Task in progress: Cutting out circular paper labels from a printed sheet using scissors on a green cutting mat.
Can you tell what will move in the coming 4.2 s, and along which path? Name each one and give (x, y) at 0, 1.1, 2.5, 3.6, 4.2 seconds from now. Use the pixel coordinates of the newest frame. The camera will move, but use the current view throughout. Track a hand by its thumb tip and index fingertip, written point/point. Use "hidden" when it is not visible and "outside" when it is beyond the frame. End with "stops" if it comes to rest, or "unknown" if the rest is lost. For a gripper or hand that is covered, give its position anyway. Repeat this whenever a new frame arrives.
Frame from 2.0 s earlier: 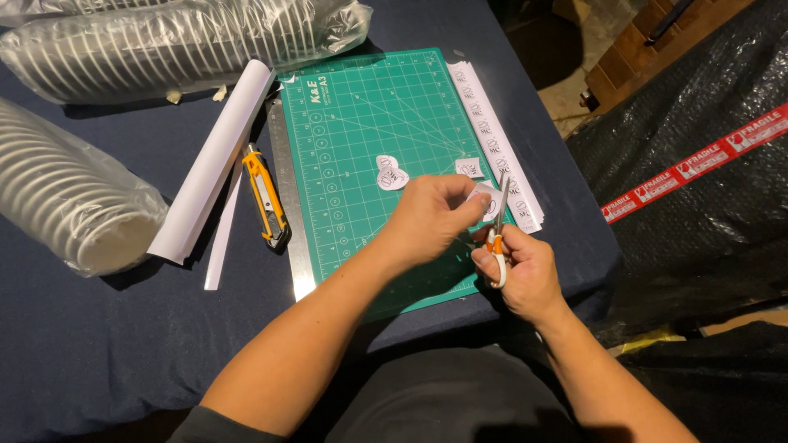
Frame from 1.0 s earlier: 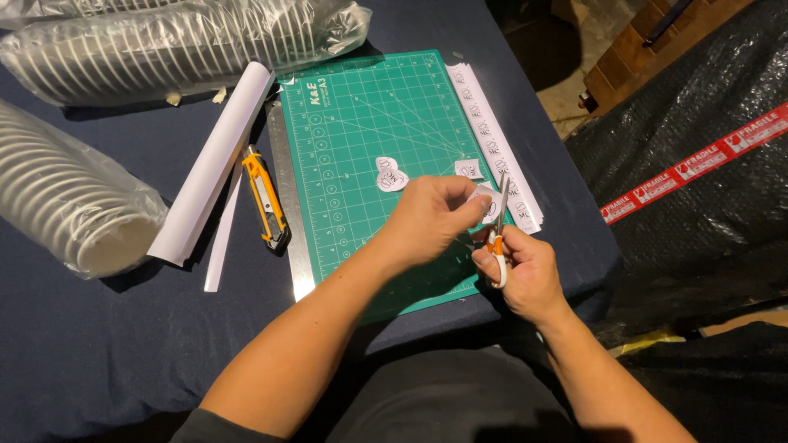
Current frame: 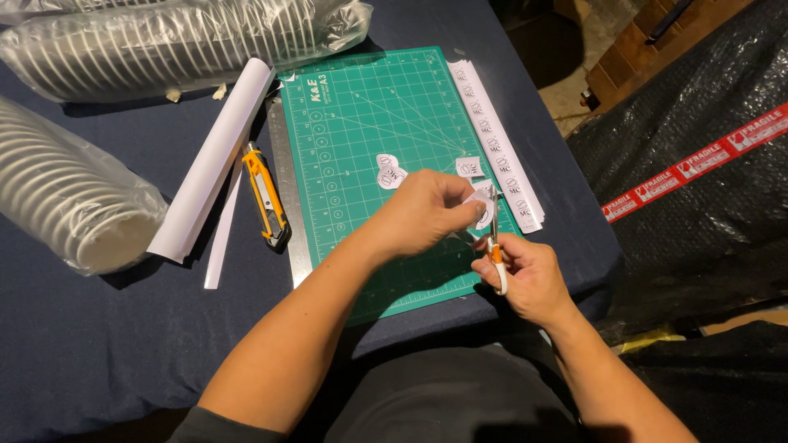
round-trimmed paper label: (481, 209) (494, 196) stops
left hand: (477, 208)/(473, 222) (488, 199)/(493, 213) (490, 198)/(491, 216) stops
right hand: (475, 263)/(477, 252) (477, 245)/(486, 254) stops

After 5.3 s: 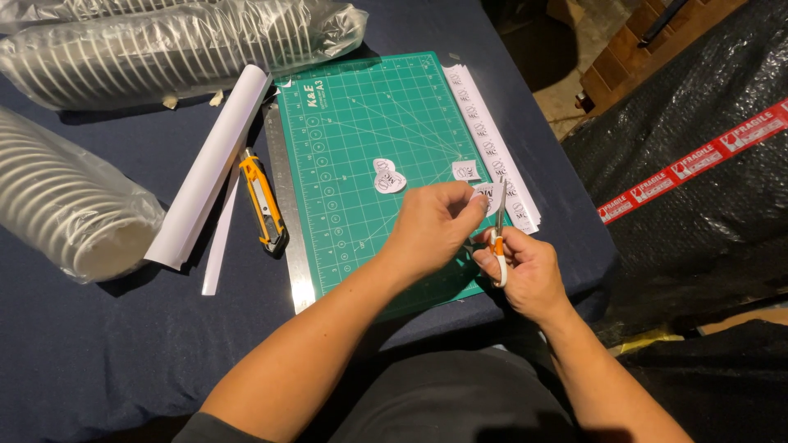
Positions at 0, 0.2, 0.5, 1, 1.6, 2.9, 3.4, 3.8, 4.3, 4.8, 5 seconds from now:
orange and white scissors: (499, 236) (496, 237) (496, 237) (501, 238) (499, 238) (498, 241) (498, 243) (495, 246) (494, 251) stops
round-trimmed paper label: (488, 198) (486, 198) (487, 198) (490, 212) (487, 209) (486, 213) (485, 215) (480, 219) (474, 223) stops
left hand: (480, 199)/(481, 215) (479, 197)/(481, 213) (478, 198)/(480, 214) (486, 206)/(483, 222) (481, 206)/(480, 222) (481, 208)/(479, 224) (478, 209)/(477, 225) (476, 213)/(472, 230) (472, 220)/(466, 235) stops
right hand: (476, 251)/(479, 243) (474, 254)/(476, 244) (474, 254)/(478, 244) (478, 255)/(485, 256) (477, 256)/(483, 256) (477, 263)/(477, 253) (478, 265)/(477, 254) (480, 268)/(479, 256) (479, 276)/(480, 263) stops

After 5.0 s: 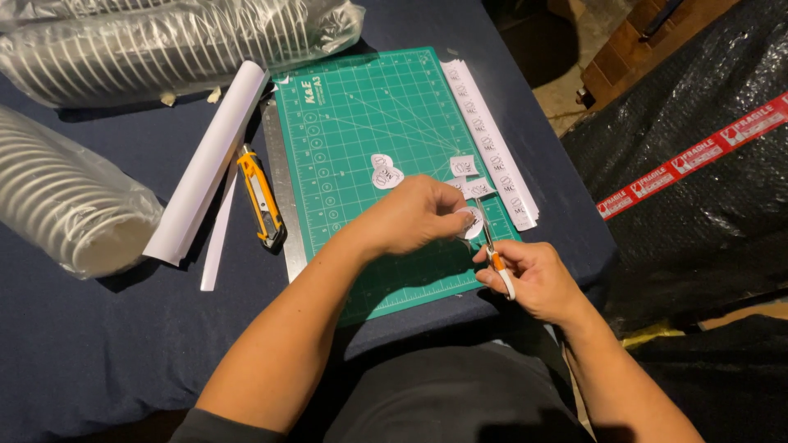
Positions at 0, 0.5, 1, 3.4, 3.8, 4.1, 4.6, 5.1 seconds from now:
orange and white scissors: (492, 251) (494, 257) (494, 260) (554, 202) stops
round-trimmed paper label: (469, 221) (467, 228) (465, 231) (400, 188) stops
right hand: (478, 276)/(477, 263) (480, 282)/(479, 271) (483, 286)/(483, 276) (529, 210)/(528, 202) stops

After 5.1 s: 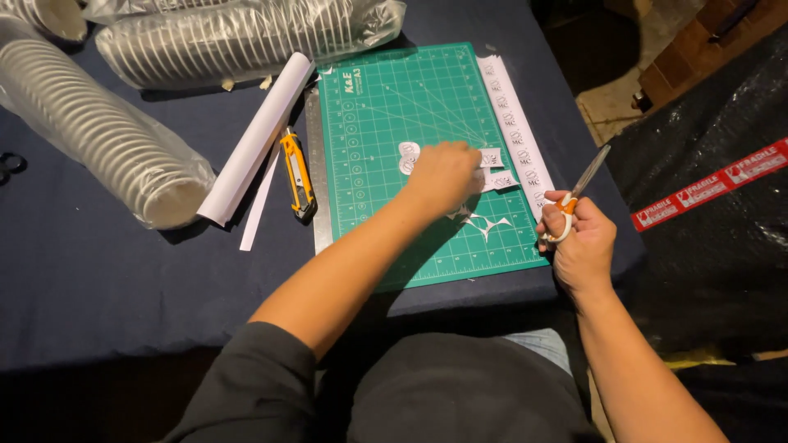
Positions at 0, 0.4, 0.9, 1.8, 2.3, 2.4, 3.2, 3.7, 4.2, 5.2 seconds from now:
orange and white scissors: (573, 198) (572, 198) (572, 200) (582, 199) (543, 156) (540, 155) (485, 204) (483, 195) stops
square printed paper label: (502, 180) (502, 180) hidden hidden (490, 174) (485, 171) (456, 148) (449, 148) (454, 151) (449, 155)
square printed paper label: (481, 181) (470, 178) (465, 178) (455, 178) hidden hidden hidden hidden hidden hidden
left hand: (477, 182)/(471, 170) (462, 161)/(459, 169) (489, 177)/(483, 168) (531, 216)/(522, 210) (490, 185)/(494, 165) (477, 175)/(486, 156) (459, 151)/(453, 152) (465, 155)/(469, 164) (456, 154)/(465, 173) (465, 159)/(471, 168)
right hand: (545, 204)/(547, 196) (543, 205)/(547, 197) (542, 206)/(546, 197) (549, 203)/(556, 192) (509, 165)/(520, 154) (502, 166)/(516, 152) (463, 223)/(464, 206) (460, 214)/(463, 216) (465, 208)/(471, 215) (459, 214)/(464, 219)

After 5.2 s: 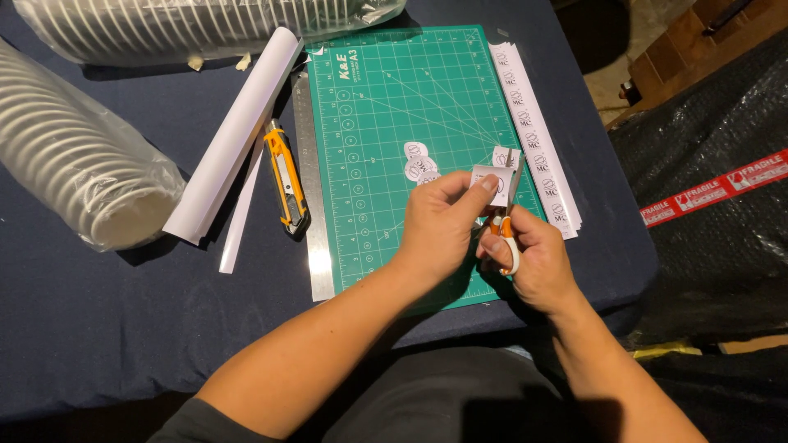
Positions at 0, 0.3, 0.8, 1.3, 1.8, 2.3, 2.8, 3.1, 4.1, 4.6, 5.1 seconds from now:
orange and white scissors: (507, 217) (509, 217) (510, 219) (510, 221) (511, 225) (511, 229) (518, 228) (518, 228) (518, 241) (517, 239) (511, 241)
square printed paper label: (492, 186) (493, 187) (495, 188) (495, 188) (495, 190) (496, 192) (501, 201) (501, 200) (499, 213) (498, 213) (498, 202)
left hand: (499, 182)/(505, 193) (500, 183)/(506, 194) (495, 182)/(499, 192) (495, 185)/(501, 194) (501, 186)/(503, 198) (497, 193)/(498, 204) (504, 199)/(503, 212) (504, 199)/(502, 213) (494, 214)/(490, 227) (493, 213)/(489, 225) (503, 200)/(506, 206)
right hand: (481, 238)/(485, 243) (481, 237)/(487, 243) (486, 238)/(493, 245) (487, 237)/(494, 246) (489, 242)/(492, 239) (490, 247)/(489, 236) (494, 248)/(502, 254) (493, 248)/(502, 257) (499, 260)/(500, 258) (496, 263)/(496, 255) (489, 264)/(489, 251)

